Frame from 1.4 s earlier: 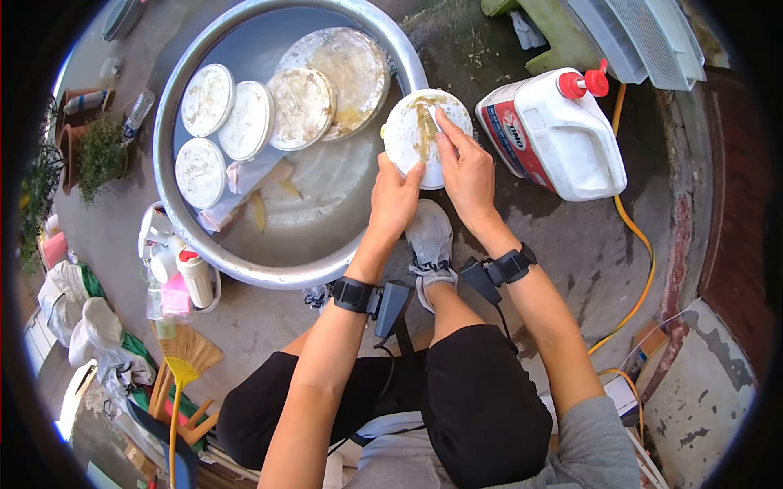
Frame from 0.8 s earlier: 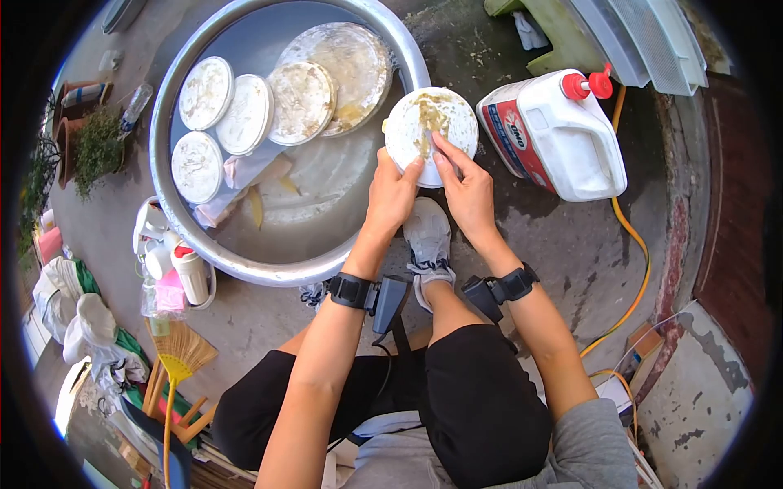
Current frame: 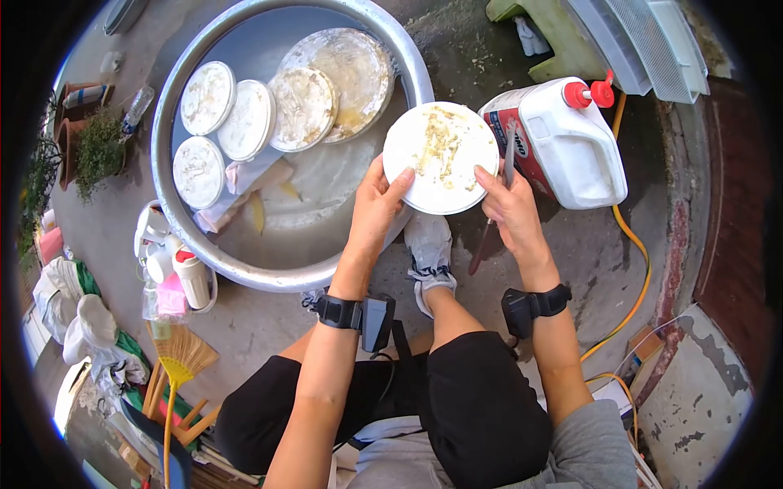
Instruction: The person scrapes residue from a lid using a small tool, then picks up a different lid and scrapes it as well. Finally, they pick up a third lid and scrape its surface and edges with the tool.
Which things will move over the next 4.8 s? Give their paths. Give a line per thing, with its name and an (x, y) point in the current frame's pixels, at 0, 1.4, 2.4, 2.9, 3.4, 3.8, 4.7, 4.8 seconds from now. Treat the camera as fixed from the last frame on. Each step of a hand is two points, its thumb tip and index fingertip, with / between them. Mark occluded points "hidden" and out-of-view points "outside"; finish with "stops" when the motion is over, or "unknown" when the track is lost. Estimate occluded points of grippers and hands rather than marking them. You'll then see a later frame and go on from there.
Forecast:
white round lid with brown residue: (440, 158) (462, 75) (403, 116) (398, 114) (401, 122) (408, 130) (409, 137) (408, 139)
metal scraper with dark red handle: (497, 202) (492, 143) (497, 149) (495, 180) (504, 179) (493, 190) (481, 182) (489, 183)
left hand: (412, 171)/(406, 156) (340, 126)/(354, 117) (393, 141)/(386, 127) (389, 141)/(378, 126) (387, 143)/(377, 130) (391, 145)/(386, 132) (397, 158)/(391, 142) (402, 161)/(392, 144)
right hand: (482, 169)/(475, 163) (497, 98)/(490, 104) (478, 125)/(479, 128) (468, 148)/(475, 153) (474, 147)/(484, 149) (461, 158)/(470, 159) (481, 147)/(458, 147) (472, 156)/(457, 144)

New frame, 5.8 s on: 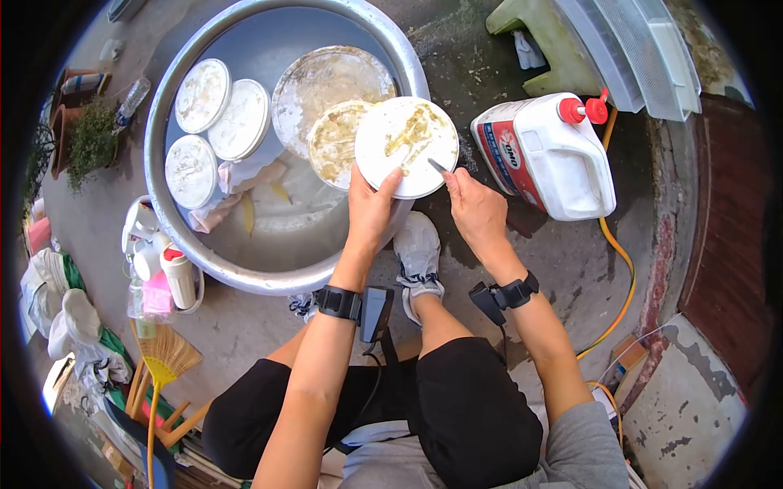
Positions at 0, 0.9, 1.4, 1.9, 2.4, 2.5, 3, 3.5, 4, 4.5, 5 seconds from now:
metal scraper with dark red handle: (476, 203) (476, 196) (473, 211) (474, 201) (462, 221) (468, 217) (464, 213) (467, 224) (471, 215) (461, 222) (473, 224)
right hand: (447, 176)/(461, 188) (448, 168)/(462, 180) (440, 183)/(454, 193) (448, 170)/(457, 186) (435, 191)/(447, 205) (438, 189)/(451, 204) (434, 189)/(448, 202) (438, 199)/(456, 213) (438, 195)/(455, 208) (427, 201)/(445, 214) (443, 201)/(460, 215)

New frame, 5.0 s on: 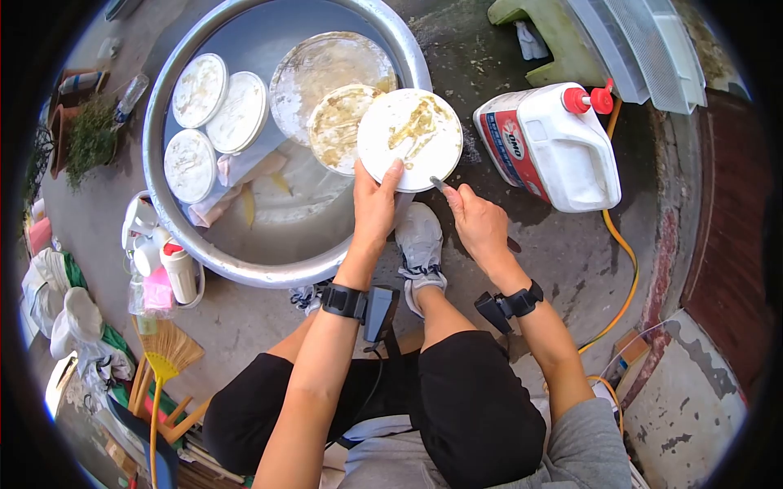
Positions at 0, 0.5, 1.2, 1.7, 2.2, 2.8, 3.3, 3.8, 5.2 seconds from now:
metal scraper with dark red handle: (476, 215) (483, 208) (485, 195) (483, 200) (485, 181) (488, 177) (480, 195) (488, 193) (478, 207)
right hand: (446, 192)/(462, 206) (451, 182)/(468, 199) (456, 163)/(471, 182) (450, 174)/(467, 191) (467, 153)/(465, 170) (463, 143)/(475, 157) (446, 166)/(461, 177) (462, 163)/(474, 177) (446, 182)/(459, 193)

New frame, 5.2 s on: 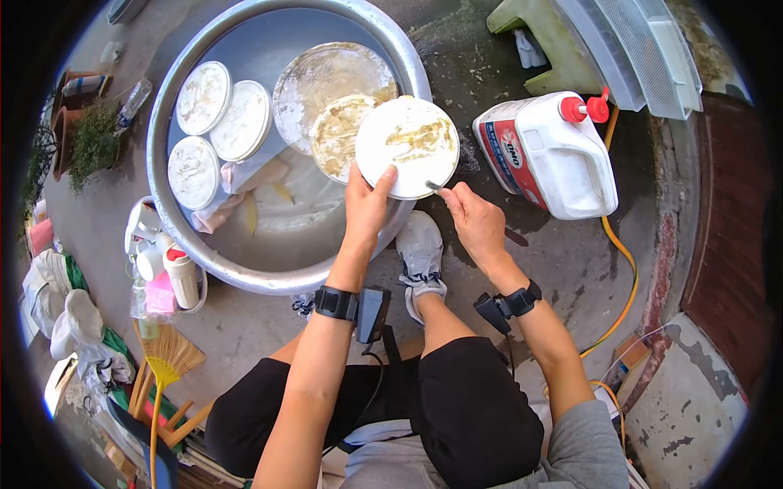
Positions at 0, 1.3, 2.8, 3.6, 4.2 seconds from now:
white round lid with brown residue: (407, 147) (408, 147) (398, 147) (371, 143) (394, 146)
right hand: (445, 191)/(458, 201) (443, 195)/(456, 205) (469, 191)/(471, 179) (451, 185)/(453, 155) (460, 177)/(462, 172)

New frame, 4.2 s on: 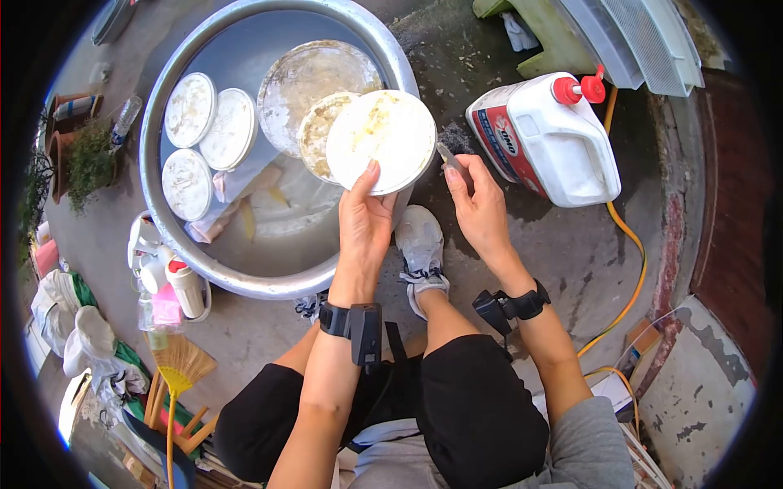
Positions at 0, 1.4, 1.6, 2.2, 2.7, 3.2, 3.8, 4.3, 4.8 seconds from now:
white round lid with brown residue: (382, 142) (429, 84) (415, 77) (397, 55) (356, 21) hidden (250, 104) (332, 89) (352, 124)
metal scraper with dark red handle: (475, 192) (473, 150) (461, 137) (461, 136) (562, 122) (607, 241) (511, 404) (529, 374) (700, 255)
left hand: (374, 164)/(369, 146) (275, 202)/(272, 199) (333, 136)/(352, 122) (364, 121)/(369, 107) (349, 63)/(339, 39) unknown
right hand: (453, 169)/(455, 164) (468, 98)/(473, 102) (451, 89)/(452, 92) (459, 54)/(457, 63) (536, 39)/(528, 47) unknown

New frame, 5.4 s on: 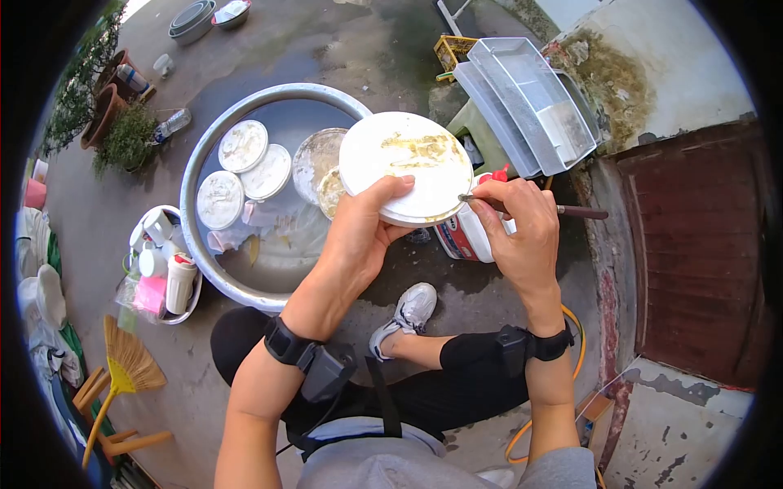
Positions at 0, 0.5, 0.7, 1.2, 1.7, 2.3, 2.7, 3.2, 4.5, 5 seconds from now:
white round lid with brown residue: (406, 167) (410, 172) (410, 175) (411, 176) (407, 165) (404, 165) (404, 169) (400, 169) (387, 159) (398, 154)
metal scraper with dark red handle: (535, 207) (550, 208) (544, 211) (531, 216) (528, 218) (524, 220) (517, 223) (527, 220) (511, 228) (535, 219)
left hand: (409, 175)/(411, 167) (408, 177)/(408, 171) (412, 180)/(410, 174) (415, 187)/(414, 172) (413, 179)/(413, 162) (414, 182)/(411, 166) (413, 180)/(410, 167) (408, 178)/(409, 165) (399, 173)/(392, 156) (415, 181)/(403, 153)
right hand: (477, 206)/(483, 198) (485, 216)/(489, 210) (477, 222)/(483, 217) (459, 234)/(463, 231) (466, 228)/(472, 219) (458, 230)/(459, 223) (454, 231)/(452, 224) (463, 227)/(456, 216) (447, 223)/(451, 210) (481, 203)/(489, 190)

